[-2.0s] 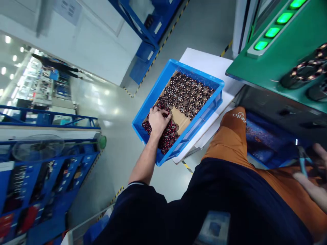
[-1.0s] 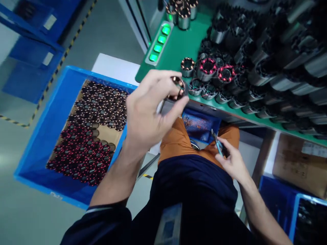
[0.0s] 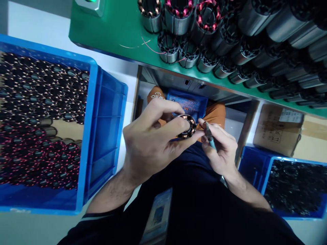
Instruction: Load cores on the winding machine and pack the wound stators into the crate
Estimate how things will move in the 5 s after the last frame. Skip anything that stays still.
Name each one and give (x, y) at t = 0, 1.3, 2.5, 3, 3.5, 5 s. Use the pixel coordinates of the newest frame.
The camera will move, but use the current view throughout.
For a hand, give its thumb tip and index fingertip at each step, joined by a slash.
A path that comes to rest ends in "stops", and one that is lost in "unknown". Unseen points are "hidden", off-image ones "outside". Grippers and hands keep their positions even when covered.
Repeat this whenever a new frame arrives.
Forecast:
blue-handled wire cutters: (209, 135) (211, 123) (193, 126) (193, 129) (206, 130) (214, 135)
copper-wound stator: (186, 127) (199, 109) (38, 126) hidden hidden hidden
copper-wound stator: (150, 14) (150, 14) (150, 14) (154, 10) (115, 1) (190, 125)
left hand: (202, 128)/(190, 130) (218, 106)/(201, 113) (52, 125)/(34, 124) (157, 40)/(146, 2) (151, 37)/(127, 25) (206, 136)/(200, 134)
right hand: (204, 143)/(196, 121) (202, 126)/(208, 103) (189, 136)/(187, 120) (193, 137)/(185, 121) (201, 137)/(194, 122) (209, 141)/(198, 123)

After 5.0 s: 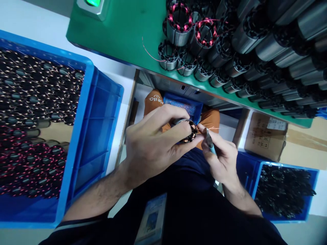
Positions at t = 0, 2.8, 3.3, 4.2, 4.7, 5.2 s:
blue-handled wire cutters: (209, 141) (195, 126) (190, 129) (215, 135) (215, 139) (210, 131)
copper-wound stator: (186, 131) (40, 136) hidden hidden hidden hidden
red-wound stator: (179, 24) (179, 24) (179, 24) (198, 119) (197, 127) (198, 118)
left hand: (201, 141)/(196, 139) (56, 129)/(54, 129) (121, 54)/(104, 11) (211, 126)/(202, 128) (214, 130)/(201, 133) (209, 120)/(196, 122)
right hand: (204, 146)/(193, 128) (193, 133)/(190, 120) (191, 135)/(183, 119) (207, 143)/(206, 117) (206, 145)/(201, 122) (205, 136)/(206, 115)

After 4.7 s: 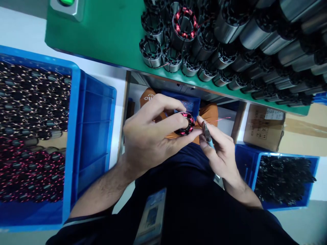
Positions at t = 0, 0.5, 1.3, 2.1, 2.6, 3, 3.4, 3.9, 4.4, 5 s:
blue-handled wire cutters: (207, 134) (202, 127) (204, 127) (188, 129) (181, 130) (181, 136) (205, 137) (205, 133) (203, 135) (196, 130)
red-wound stator: (184, 124) (184, 115) (185, 113) (9, 156) outside hidden hidden hidden hidden hidden
red-wound stator: (184, 28) (184, 28) (184, 28) hidden hidden (188, 23) (203, 12) (185, 127) (179, 129) (170, 123)
left hand: (202, 126)/(189, 130) (194, 116)/(185, 119) (200, 109)/(189, 115) (27, 147)/(26, 148) (20, 143)/(3, 140) (188, 60)/(198, 22) (209, 65)/(200, 62) (199, 131)/(191, 132) (196, 140)/(189, 137) (183, 124)/(174, 128)
right hand: (200, 141)/(193, 119) (198, 132)/(196, 111) (196, 130)/(195, 109) unknown

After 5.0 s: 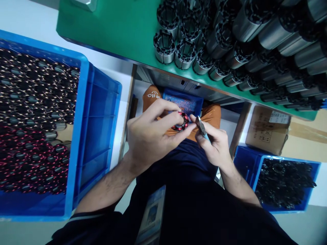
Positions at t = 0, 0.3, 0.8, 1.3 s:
blue-handled wire cutters: (202, 129) (199, 121) (207, 122) (203, 120)
red-wound stator: (180, 121) (184, 112) (197, 111) (188, 108)
left hand: (192, 123)/(183, 126) (191, 110)/(182, 112) (212, 109)/(199, 113) (201, 108)/(192, 111)
right hand: (197, 134)/(186, 118) (194, 128)/(192, 107) (200, 124)/(201, 104) (195, 124)/(194, 106)

